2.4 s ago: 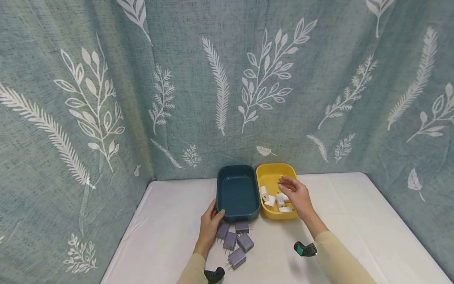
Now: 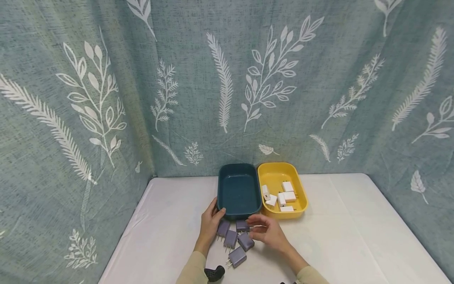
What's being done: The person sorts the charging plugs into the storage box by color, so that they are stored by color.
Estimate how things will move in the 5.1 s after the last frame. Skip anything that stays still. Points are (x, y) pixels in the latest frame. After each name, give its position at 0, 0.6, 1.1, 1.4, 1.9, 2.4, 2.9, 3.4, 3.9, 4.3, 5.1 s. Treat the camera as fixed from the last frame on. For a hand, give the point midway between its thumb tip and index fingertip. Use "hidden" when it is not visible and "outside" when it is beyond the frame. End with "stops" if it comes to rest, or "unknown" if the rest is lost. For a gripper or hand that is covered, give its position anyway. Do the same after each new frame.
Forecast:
purple charging plug: (245, 241) (245, 242) (245, 244) (246, 244) (245, 244) (247, 242) (247, 238) (247, 230) (249, 219) (252, 205) (252, 190)
right hand: (239, 224) (238, 234) (238, 237) (237, 238) (238, 238) (239, 234) (241, 232) (241, 224) (244, 213) (246, 200) (246, 185)

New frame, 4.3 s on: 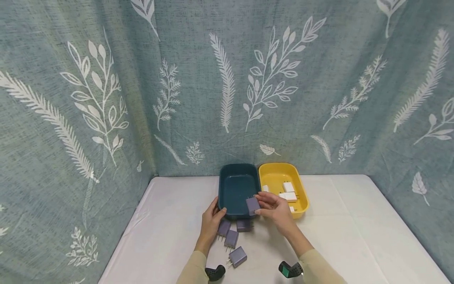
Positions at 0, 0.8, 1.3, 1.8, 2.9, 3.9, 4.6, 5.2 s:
purple charging plug: (253, 205) (253, 190) (249, 204) stops
right hand: (246, 200) (247, 185) (246, 182) (248, 189) (244, 206) (241, 221) (239, 223) (234, 225)

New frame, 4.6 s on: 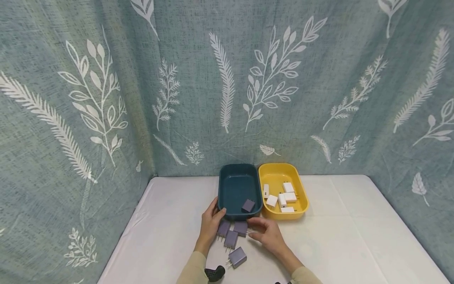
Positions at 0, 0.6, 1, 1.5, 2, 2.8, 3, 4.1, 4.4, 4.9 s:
purple charging plug: (240, 228) (240, 229) (240, 229) (240, 228) (241, 228) (241, 226) (239, 226) (236, 201) (236, 197) (233, 192)
right hand: (239, 224) (234, 226) (234, 226) (235, 226) (235, 225) (236, 223) (235, 222) (232, 199) (231, 195) (228, 190)

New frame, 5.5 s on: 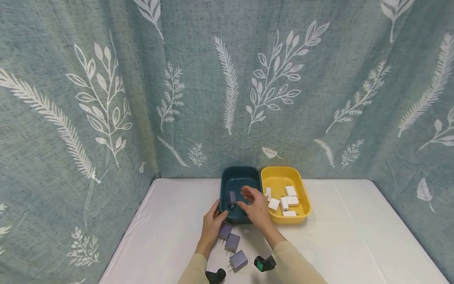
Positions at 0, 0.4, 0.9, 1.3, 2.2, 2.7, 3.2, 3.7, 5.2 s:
right hand: (231, 192) (232, 199) (231, 204) (231, 206) (228, 219) (225, 226) (224, 230) stops

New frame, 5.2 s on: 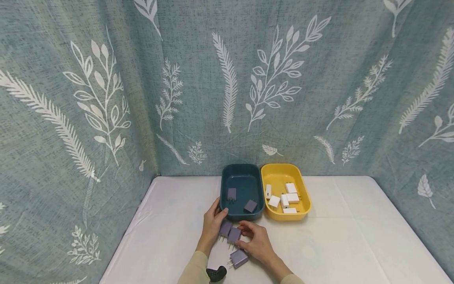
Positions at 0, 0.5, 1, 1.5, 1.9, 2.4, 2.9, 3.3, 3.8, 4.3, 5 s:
purple charging plug: (234, 235) (234, 235) (235, 231) (235, 227) (236, 222) (233, 213) (238, 204) (237, 200) (237, 195) (242, 198) (242, 198)
right hand: (228, 230) (229, 229) (230, 225) (230, 221) (230, 216) (228, 208) (232, 199) (232, 195) (231, 191) (236, 195) (237, 200)

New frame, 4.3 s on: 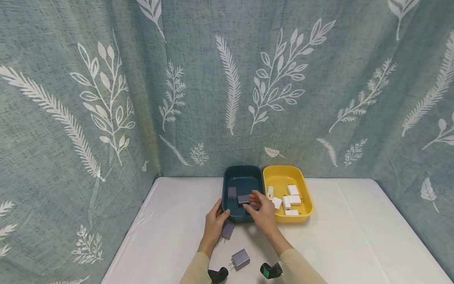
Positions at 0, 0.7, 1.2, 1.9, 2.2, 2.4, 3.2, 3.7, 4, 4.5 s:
right hand: (238, 196) (239, 201) (238, 206) (236, 212) (236, 216) (235, 221) (231, 240) (233, 246) (233, 248) (234, 242)

